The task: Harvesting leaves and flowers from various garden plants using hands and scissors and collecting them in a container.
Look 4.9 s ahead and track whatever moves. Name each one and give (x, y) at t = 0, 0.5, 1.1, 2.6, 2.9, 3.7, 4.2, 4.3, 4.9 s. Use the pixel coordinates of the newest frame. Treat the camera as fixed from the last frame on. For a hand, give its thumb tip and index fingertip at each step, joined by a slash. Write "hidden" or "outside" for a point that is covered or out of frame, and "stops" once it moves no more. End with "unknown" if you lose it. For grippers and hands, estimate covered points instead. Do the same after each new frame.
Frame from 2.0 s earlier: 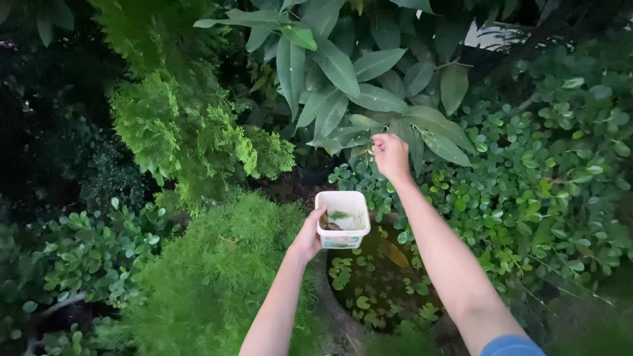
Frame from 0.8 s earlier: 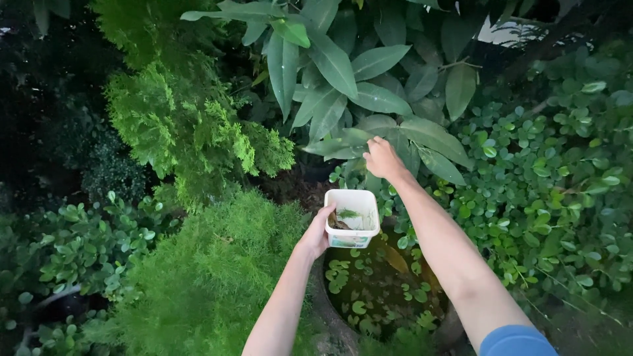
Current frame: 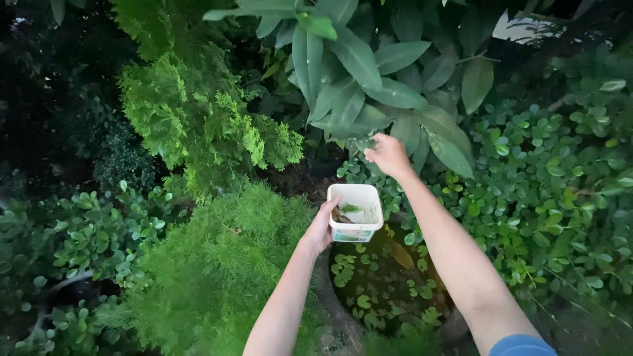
white plastic container: (354, 213) (350, 220) (351, 226) (310, 230) (311, 232) (285, 264) (250, 273) (238, 279) (167, 336)
small black-handled scissors: hidden hidden hidden hidden hidden hidden (255, 275) (249, 284) outside
long dark green leaf: (352, 144) (358, 191) hidden hidden hidden hidden hidden hidden (171, 331)
left hand: (342, 196)/(338, 198) (340, 195)/(340, 201) (340, 201)/(337, 204) (295, 210)/(292, 212) (299, 212)/(296, 213) (269, 244)/(268, 244) (230, 258)/(231, 259) (218, 264)/(221, 263) (133, 336)/(144, 323)
right hand: (364, 153)/(368, 144) (374, 177)/(375, 174) (350, 223)/(352, 220) (298, 241)/(305, 239) (302, 245)/(301, 243) (278, 274)/(284, 274) (246, 264)/(250, 271) (242, 277)/(247, 283) outside

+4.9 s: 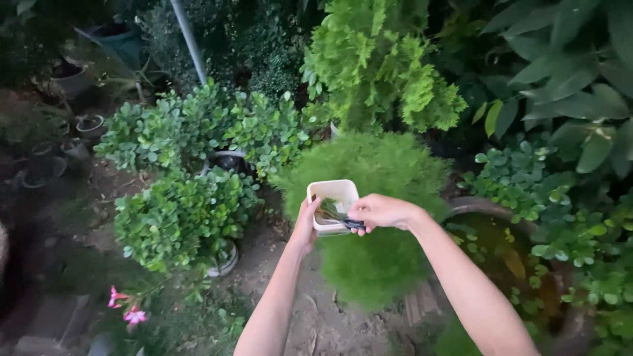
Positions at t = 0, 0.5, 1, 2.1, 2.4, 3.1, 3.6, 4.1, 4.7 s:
white plastic container: (333, 208) (288, 223) (285, 228) (288, 217) (293, 218) (287, 227) (281, 227) (247, 216) (255, 197)
small black-handled scissors: (347, 222) (287, 245) (326, 201) (317, 192) (317, 198) (314, 191) (310, 187) (290, 174) (276, 176)
long dark green leaf: (331, 208) (285, 222) (289, 231) (289, 219) (294, 220) (289, 229) (284, 229) (250, 217) (258, 202)
left hand: (320, 195)/(316, 193) (271, 214)/(272, 209) (271, 221)/(273, 213) (280, 205)/(275, 201) (282, 208)/(278, 201) (278, 220)/(272, 210) (271, 221)/(265, 211) (236, 208)/(237, 203) (242, 193)/(248, 184)
right hand: (348, 216)/(348, 222) (291, 260)/(289, 241) (323, 216)/(328, 199) (329, 189)/(319, 189) (324, 193)/(323, 194) (320, 196)/(314, 187) (318, 194)/(311, 184) (299, 179)/(293, 173) (283, 177)/(287, 179)

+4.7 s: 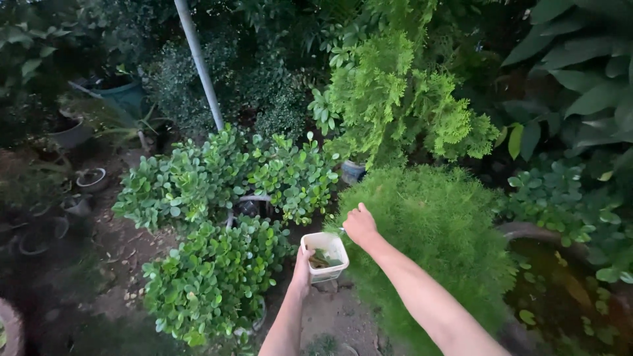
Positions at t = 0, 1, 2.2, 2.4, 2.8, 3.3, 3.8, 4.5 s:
white plastic container: (324, 256) (325, 246) (310, 254) (313, 254) (342, 247) (398, 244) (482, 258) (485, 226)
small black-handled scissors: (343, 229) (347, 235) (331, 244) (334, 243) (364, 238) (424, 240) (510, 258) (509, 222)
feathery fern clipping: (333, 226) (329, 247) (312, 254) (314, 253) (342, 247) (398, 245) (477, 259) (479, 227)
left hand: (313, 254)/(313, 241) (319, 241)/(311, 230) (300, 249)/(296, 240) (302, 247)/(300, 239) (333, 237)/(330, 231) (389, 231)/(384, 230) (476, 242)/(445, 234) (477, 209)/(467, 214)
right hand: (352, 229)/(356, 232) (354, 237)/(351, 232) (338, 248)/(331, 238) (339, 248)/(333, 237) (370, 244)/(363, 232) (429, 247)/(425, 235) (514, 269)/(512, 252) (512, 232)/(511, 217)

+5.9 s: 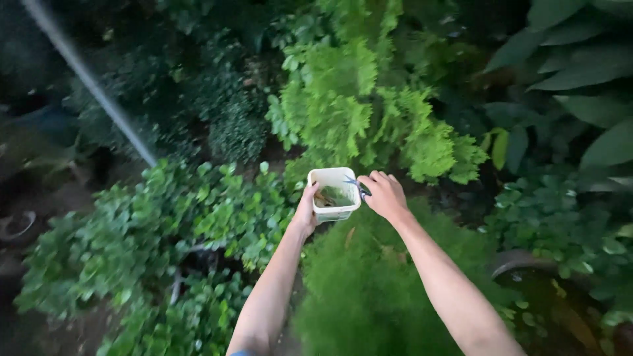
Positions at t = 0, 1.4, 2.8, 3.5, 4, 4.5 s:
white plastic container: (333, 194) (400, 163) (398, 156) (396, 157) (381, 160) (364, 184)
small black-handled scissors: (358, 185) (458, 138) (419, 139) (410, 136) (404, 144) (373, 194)
feathery fern clipping: (334, 195) (401, 164) (398, 156) hidden hidden hidden
bright green conifer sprig: hidden (417, 111) (417, 111) (406, 128) (387, 131) (358, 153)
left hand: (321, 179)/(317, 177) (391, 148)/(389, 150) (390, 139)/(387, 149) (386, 143)/(387, 154) (373, 143)/(374, 153) (359, 167)/(351, 171)
right hand: (364, 194)/(360, 181) (465, 150)/(463, 136) (426, 135)/(428, 136) (421, 130)/(419, 133) (402, 150)/(402, 141) (369, 198)/(377, 195)

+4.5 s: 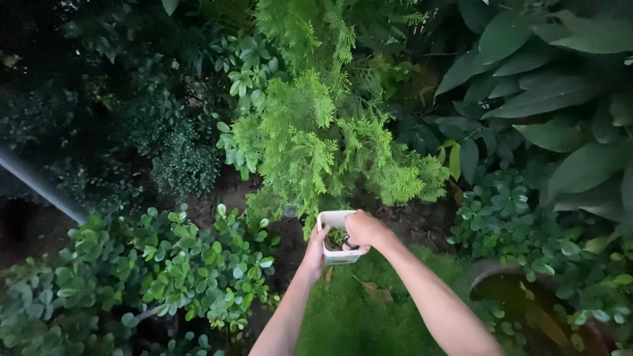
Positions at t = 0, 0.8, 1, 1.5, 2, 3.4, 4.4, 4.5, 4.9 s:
white plastic container: (339, 237) outside outside outside outside outside outside outside outside
small black-handled scissors: (349, 242) outside outside outside outside (192, 355) outside outside outside
bright green conifer sprig: (336, 235) outside outside outside hidden hidden outside outside outside
left hand: (332, 222)/(322, 221) outside/(306, 340) outside outside outside outside/(162, 340) outside outside outside
right hand: (346, 248)/(353, 243) outside outside outside outside outside/(195, 345) outside outside outside

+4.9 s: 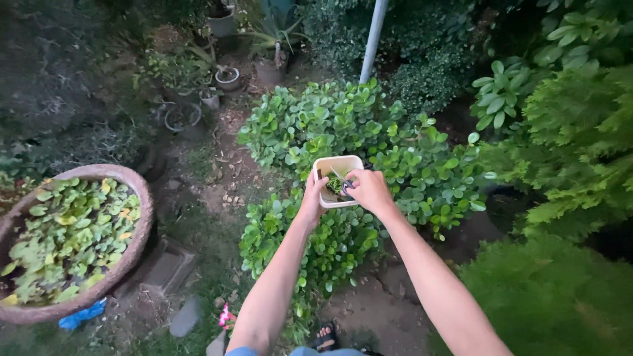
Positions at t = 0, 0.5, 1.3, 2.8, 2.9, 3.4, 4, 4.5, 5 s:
white plastic container: (339, 182) (329, 207) (314, 308) (171, 263) (178, 249) (183, 185) (193, 89) (215, 53) (252, 34)
small black-handled scissors: (344, 184) (336, 207) (319, 328) (165, 273) (168, 258) (176, 187) (194, 92) (211, 53) (239, 24)
bright green conifer sprig: (333, 184) (324, 209) (307, 311) (164, 263) (171, 250) (178, 185) (189, 89) (211, 53) (248, 35)
left hand: (328, 175)/(317, 165) (317, 201)/(308, 188) (295, 308)/(294, 286) (145, 256)/(168, 238) (154, 243)/(175, 226) (162, 176)/(179, 169) (178, 78)/(190, 79) (202, 42)/(211, 47) (240, 27)/(246, 34)
right hand: (347, 192)/(344, 180) (336, 216)/(335, 205) (321, 335)/(326, 328) (160, 279)/(173, 273) (163, 265)/(176, 260) (173, 193)/(182, 189) (191, 97)/(200, 96) (209, 56)/(216, 55) (238, 26)/(242, 25)

